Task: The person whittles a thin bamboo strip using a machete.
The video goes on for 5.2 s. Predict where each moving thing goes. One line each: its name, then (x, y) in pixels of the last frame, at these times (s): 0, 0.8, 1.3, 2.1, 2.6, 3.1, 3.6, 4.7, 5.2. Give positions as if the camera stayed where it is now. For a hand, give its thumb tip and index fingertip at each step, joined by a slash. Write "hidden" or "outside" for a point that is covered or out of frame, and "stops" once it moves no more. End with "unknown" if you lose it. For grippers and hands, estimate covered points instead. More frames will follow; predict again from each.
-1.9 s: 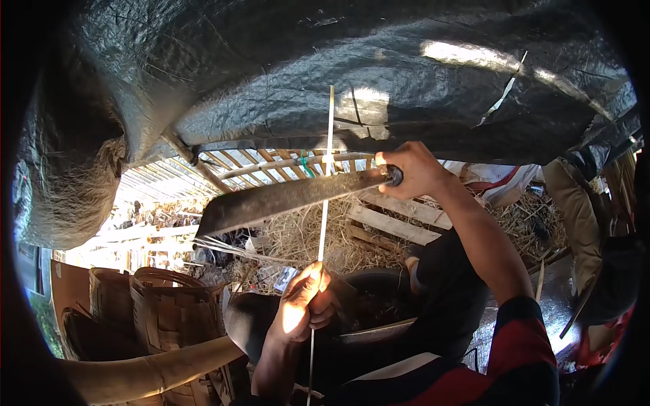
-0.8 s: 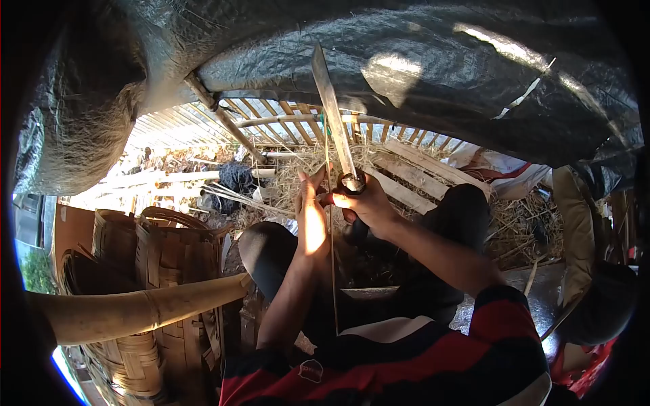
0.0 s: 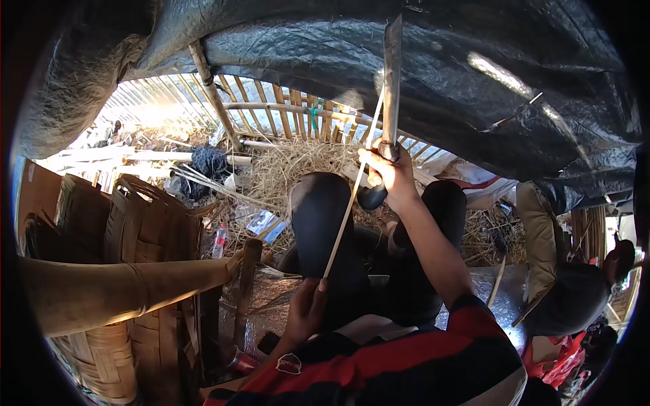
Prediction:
machete: (391, 107) (316, 126) (317, 137) (401, 114) (363, 159) (367, 159) (376, 147) (387, 128) (409, 125)
thin bamboo strip: (356, 185) (342, 112) (346, 123) (231, 229) (510, 283) (510, 305) hidden hidden hidden
left hand: (323, 286)/(326, 290) (309, 244)/(306, 231) (309, 249)/(308, 235) (258, 273)/(255, 268) (433, 273)/(436, 267) (493, 287)/(515, 262) (233, 262)/(234, 252) (240, 244)/(238, 244) (244, 250)/(244, 250)
right hand: (364, 154)/(376, 151) (379, 188)/(383, 168) (384, 171)/(386, 155) (409, 179)/(420, 172) (379, 194)/(386, 171) (378, 191)/(387, 170) (392, 182)/(402, 165) (416, 173)/(421, 157) (437, 177)/(442, 159)

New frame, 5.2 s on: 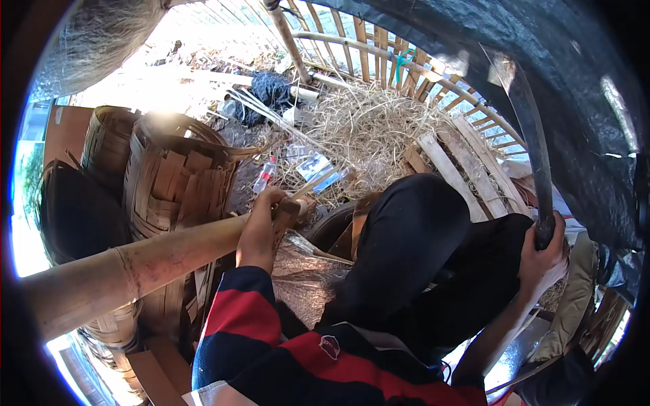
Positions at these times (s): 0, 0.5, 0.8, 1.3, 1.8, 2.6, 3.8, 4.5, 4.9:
machete: (532, 137) (530, 145) (530, 152) (580, 125) (614, 123) (551, 126) (397, 220) (484, 135) (416, 212)
thin bamboo strip: hidden (297, 163) (284, 137) (449, 144) (502, 222) (551, 223) (488, 180) (484, 160) (477, 169)
left hand: (283, 203)/(284, 202) (276, 172)/(270, 171) (252, 158)/(246, 156) (269, 280)/(270, 276) (282, 302)/(279, 298) (455, 289)/(459, 276) (428, 258)/(428, 247) (416, 260)/(413, 256) (407, 267)/(407, 267)
right hand: (537, 225)/(554, 206) (539, 232)/(557, 211) (536, 229)/(556, 215) (546, 229)/(556, 229) (563, 217)/(562, 202) (504, 277)/(513, 261) (470, 239)/(485, 214) (528, 206)/(537, 191) (493, 231)/(504, 207)

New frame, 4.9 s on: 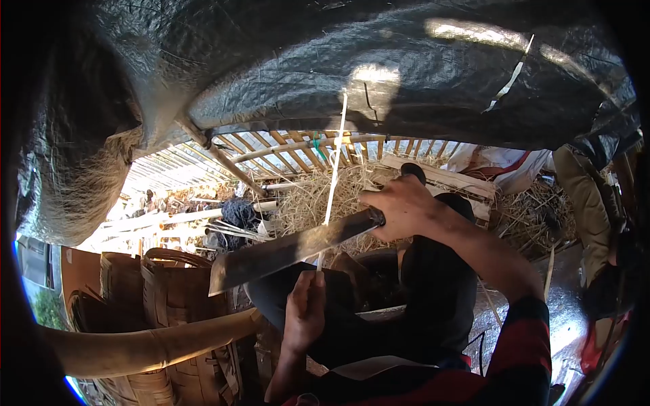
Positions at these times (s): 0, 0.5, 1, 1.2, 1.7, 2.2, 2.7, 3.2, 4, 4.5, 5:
machete: (305, 245) (310, 254) (319, 242) (333, 157) (327, 196) (316, 219) (313, 221) (327, 158) (336, 144) (344, 132) (324, 218)
thin bamboo strip: (331, 198) (341, 198) (344, 195) (338, 202) (337, 203) (344, 202) (338, 203) (339, 210) (340, 216) (339, 215) (335, 203)
left hand: (320, 281)/(323, 281) (324, 284)/(327, 287) (327, 282)/(330, 284) (325, 288)/(327, 288) (323, 286)/(324, 284) (328, 290)/(327, 285) (323, 290)/(324, 291) (325, 293)/(325, 290) (326, 295)/(326, 293) (324, 293)/(326, 289) (330, 278)/(329, 276)
right hand: (376, 227)/(374, 206) (376, 226)/(377, 207) (385, 217)/(388, 200) (396, 173)/(399, 157) (395, 192)/(393, 174) (386, 205)/(384, 186) (383, 202)/(379, 186) (392, 174)/(390, 159) (397, 172)/(397, 160) (399, 169)/(404, 160) (384, 207)/(383, 191)

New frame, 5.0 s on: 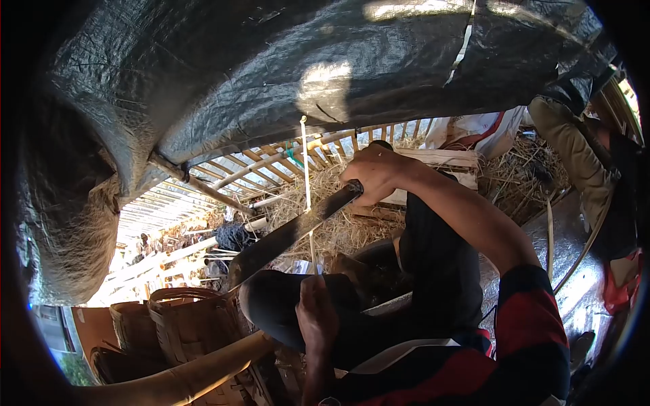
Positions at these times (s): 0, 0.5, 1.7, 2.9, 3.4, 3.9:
machete: (303, 225) (312, 153) (301, 183) (318, 156) (354, 119) (324, 87)
thin bamboo strip: (309, 208) (315, 225) (318, 217) (333, 227) (345, 227) (252, 232)
left hand: (320, 284)/(319, 281) (321, 296)/(323, 293) (329, 292)/(331, 300) (338, 296)/(336, 292) (344, 295)/(342, 293) (267, 268)/(273, 262)
right hand: (359, 201)/(356, 185) (375, 160)/(376, 151) (370, 181)/(367, 170) (376, 166)/(375, 154) (391, 146)/(401, 142) (364, 149)/(372, 148)

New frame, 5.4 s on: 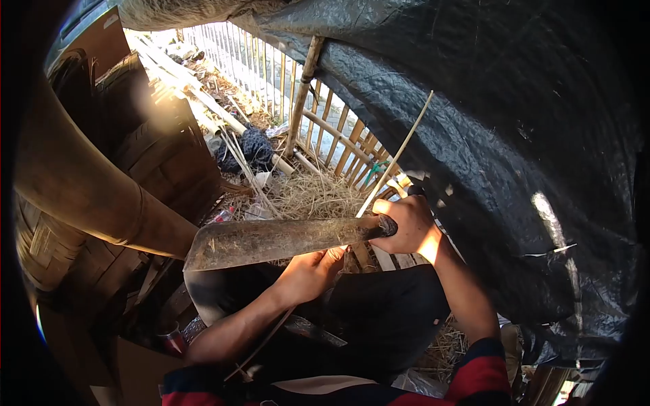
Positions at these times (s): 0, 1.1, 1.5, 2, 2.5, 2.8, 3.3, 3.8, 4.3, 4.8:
machete: (295, 236) (311, 194) (300, 228) (300, 247) (316, 216) (307, 220) (306, 216) (336, 181) (363, 156) (405, 175)
thin bamboo strip: (350, 225) (321, 222) (324, 217) (332, 229) (323, 225) (329, 228) (331, 237) (330, 244) (323, 252) (330, 262)
left hand: (340, 246)/(346, 245) (317, 235)/(322, 246) (321, 241)/(325, 258) (325, 253)/(324, 264) (319, 248)/(320, 254) (324, 250)/(327, 252) (324, 258)/(326, 261) (322, 263)/(322, 266) (317, 269)/(316, 271) (325, 275)/(322, 275)
right hand: (370, 238)/(375, 219) (376, 215)/(378, 204) (364, 223)/(363, 200) (365, 233)/(363, 209) (379, 222)/(378, 200) (374, 218)/(372, 197) (373, 215)/(369, 197) (388, 206)/(391, 199) (403, 196)/(404, 194) (414, 190)/(417, 195)

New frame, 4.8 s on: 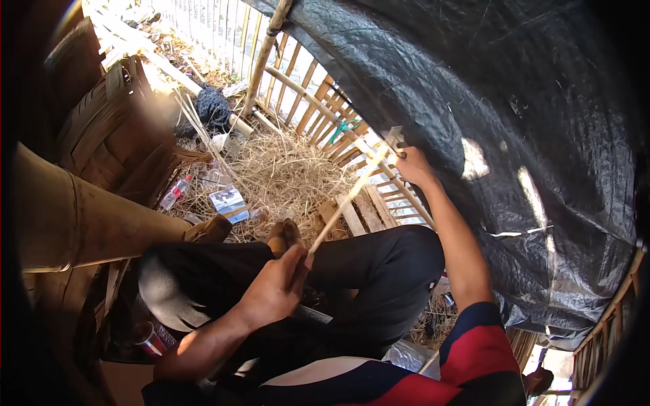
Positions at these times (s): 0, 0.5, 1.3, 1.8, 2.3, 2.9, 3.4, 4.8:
machete: (384, 140) (386, 103) (236, 232) (254, 194) (245, 211) (253, 209) (266, 201) (259, 216)
thin bamboo strip: (313, 249) (286, 227) (284, 199) (272, 185) (280, 192) (282, 191) (275, 194) (292, 198)
left hand: (309, 264)/(305, 265) (292, 236)/(298, 227) (286, 218)/(292, 227) (276, 206)/(285, 213) (286, 209)/(292, 212) (282, 206)/(286, 228) (276, 207)/(280, 230) (295, 211)/(297, 231)
right hand: (394, 157)/(397, 162) (394, 158)/(394, 166) (310, 203)/(310, 181) (324, 174)/(331, 156) (315, 190)/(316, 169) (323, 188)/(320, 164) (336, 182)/(333, 162) (326, 194)/(317, 168)

